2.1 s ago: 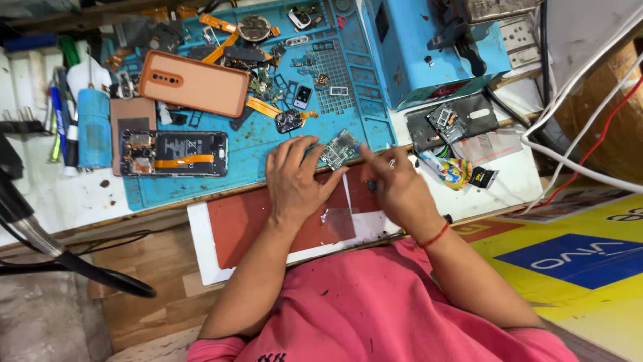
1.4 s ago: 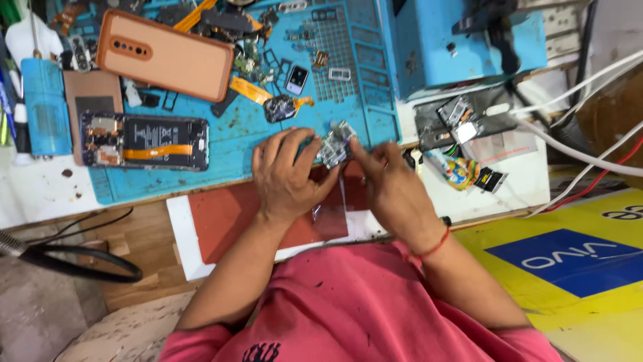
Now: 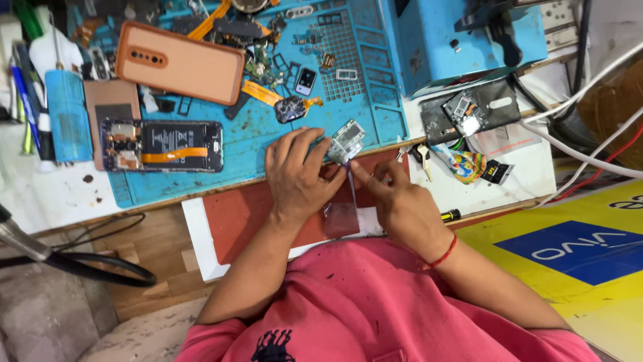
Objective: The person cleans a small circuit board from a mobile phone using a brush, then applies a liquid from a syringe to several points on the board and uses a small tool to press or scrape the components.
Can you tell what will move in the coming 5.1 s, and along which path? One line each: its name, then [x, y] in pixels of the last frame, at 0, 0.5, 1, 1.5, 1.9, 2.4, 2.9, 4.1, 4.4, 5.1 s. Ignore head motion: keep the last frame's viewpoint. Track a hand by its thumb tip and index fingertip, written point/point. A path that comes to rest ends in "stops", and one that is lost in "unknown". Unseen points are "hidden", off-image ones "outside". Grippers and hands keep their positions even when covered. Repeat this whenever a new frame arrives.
purple-handled toothbrush: [352, 166] [354, 160] [354, 160] [366, 149] [354, 164] [351, 182] [358, 158] [363, 153] [359, 152] [374, 146]
right hand: [388, 186]/[358, 156] [381, 178]/[358, 151] [381, 182]/[355, 155] [387, 178]/[365, 146] [384, 190]/[356, 160] [382, 203]/[355, 176] [389, 181]/[362, 151] [387, 184]/[366, 151] [381, 182]/[363, 150] [392, 183]/[365, 154]

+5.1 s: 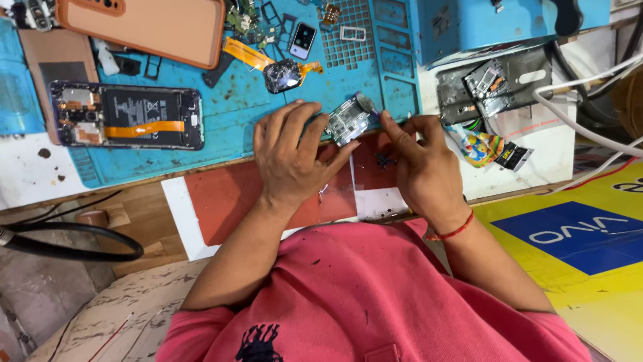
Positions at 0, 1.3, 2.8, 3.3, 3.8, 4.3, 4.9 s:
purple-handled toothbrush: [384, 118] [363, 141] [367, 134] [361, 141] [365, 147] [385, 134] [361, 146]
right hand: [402, 161]/[373, 128] [391, 167]/[369, 132] [399, 162]/[372, 126] [398, 170]/[369, 135] [400, 169]/[370, 138] [406, 171]/[380, 140] [394, 166]/[366, 136]

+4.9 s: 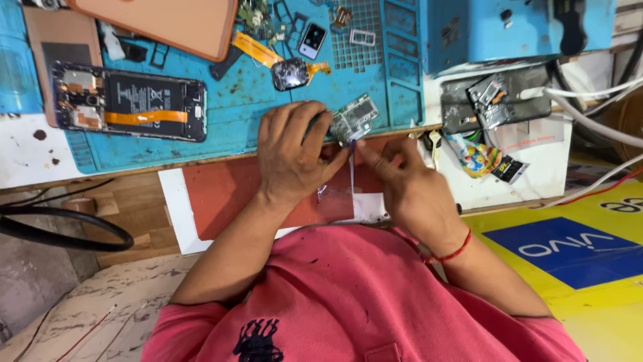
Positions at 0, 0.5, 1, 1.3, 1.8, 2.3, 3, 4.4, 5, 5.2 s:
small green phone circuit board: [354, 119] [357, 118] [354, 120] [355, 126] [352, 123] [349, 121] [346, 117] [345, 120] [341, 116] [340, 118]
purple-handled toothbrush: [360, 148] [367, 139] [369, 141] [377, 137] [371, 160] [355, 139] [376, 124] [379, 143] [376, 105] [351, 125]
left hand: [350, 141]/[328, 113] [353, 143]/[330, 113] [354, 143]/[328, 116] [353, 149]/[331, 119] [346, 152]/[324, 113] [350, 150]/[323, 115] [349, 140]/[322, 113] [336, 146]/[330, 124] [334, 140]/[331, 132] [334, 141]/[328, 137]
right hand: [391, 169]/[365, 138] [393, 161]/[371, 133] [394, 167]/[373, 136] [395, 173]/[370, 143] [395, 182]/[369, 150] [382, 174]/[358, 142] [389, 161]/[367, 130] [401, 166]/[381, 127] [400, 149]/[368, 109] [394, 150]/[360, 119]

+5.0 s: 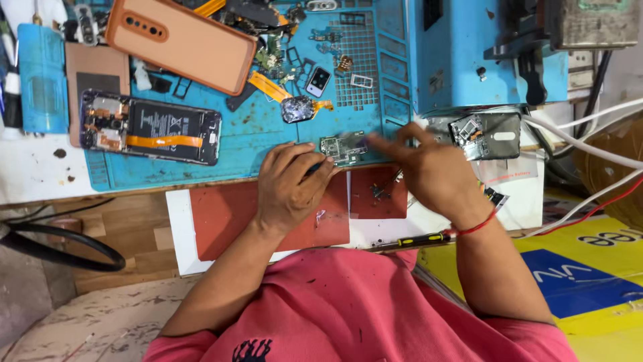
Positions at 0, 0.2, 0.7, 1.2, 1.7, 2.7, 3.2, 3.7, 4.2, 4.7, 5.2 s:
purple-handled toothbrush: [374, 141] [351, 158] [345, 178] [329, 205] [299, 201] [308, 181] [303, 202] [301, 172] [305, 197] [314, 175] [322, 196]
left hand: [336, 170]/[333, 164] [336, 172]/[331, 168] [333, 189]/[325, 177] [325, 214]/[321, 222] [281, 226]/[290, 200] [294, 215]/[305, 185] [288, 231]/[297, 199] [284, 213]/[290, 182] [287, 227]/[296, 195] [291, 224]/[301, 189] [306, 228]/[313, 194]
right hand: [396, 181]/[366, 145] [390, 181]/[359, 153] [364, 201]/[349, 162] [352, 208]/[349, 178] [357, 171]/[361, 132] [351, 168]/[357, 132] [352, 168]/[359, 134] [352, 167]/[360, 133] [356, 165]/[364, 132] stops

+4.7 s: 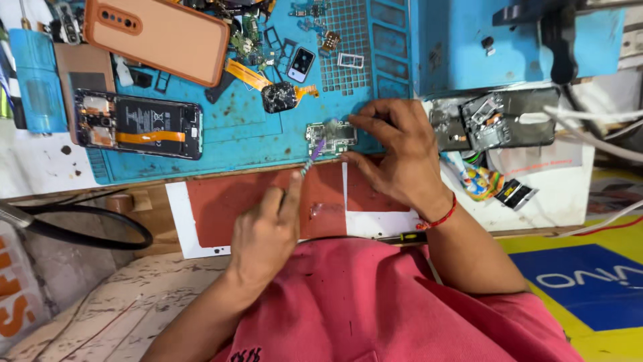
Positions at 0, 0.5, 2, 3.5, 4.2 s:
purple-handled toothbrush: [306, 166] [312, 190] [294, 174] [286, 169] [299, 173]
left hand: [284, 218]/[291, 183] [296, 223]/[302, 189] [280, 216]/[288, 184] [273, 203]/[279, 177] [281, 204]/[289, 179]

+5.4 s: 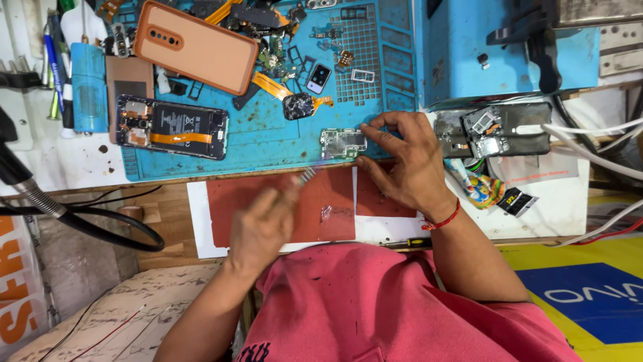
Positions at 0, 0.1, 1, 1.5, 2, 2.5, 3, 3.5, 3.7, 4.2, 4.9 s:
small green phone circuit board: [344, 143] [344, 141] [343, 143] [341, 139] [346, 136] [346, 137] [345, 136] [343, 134] [342, 129] [348, 141] [340, 132]
purple-handled toothbrush: [305, 176] [306, 172] [310, 177] [352, 190] [368, 161] [368, 165] [388, 155] [379, 159] [365, 164] [390, 157] [377, 147]
left hand: [288, 198]/[295, 175] [289, 203]/[298, 179] [294, 208]/[301, 182] [342, 206]/[358, 209] [341, 162]/[334, 120] [340, 157]/[333, 115] [334, 156]/[327, 113] [345, 159]/[334, 115] [343, 160]/[330, 115] [347, 162]/[334, 126] [343, 155]/[326, 120]
right hand: [362, 160]/[364, 126] [362, 160]/[364, 126] [360, 159]/[362, 127] [343, 206]/[330, 191] [385, 200]/[374, 159] [389, 199]/[369, 164] [400, 203]/[379, 162] [398, 200]/[379, 163] [391, 196]/[366, 161] [403, 205]/[378, 165] [392, 186]/[367, 149]

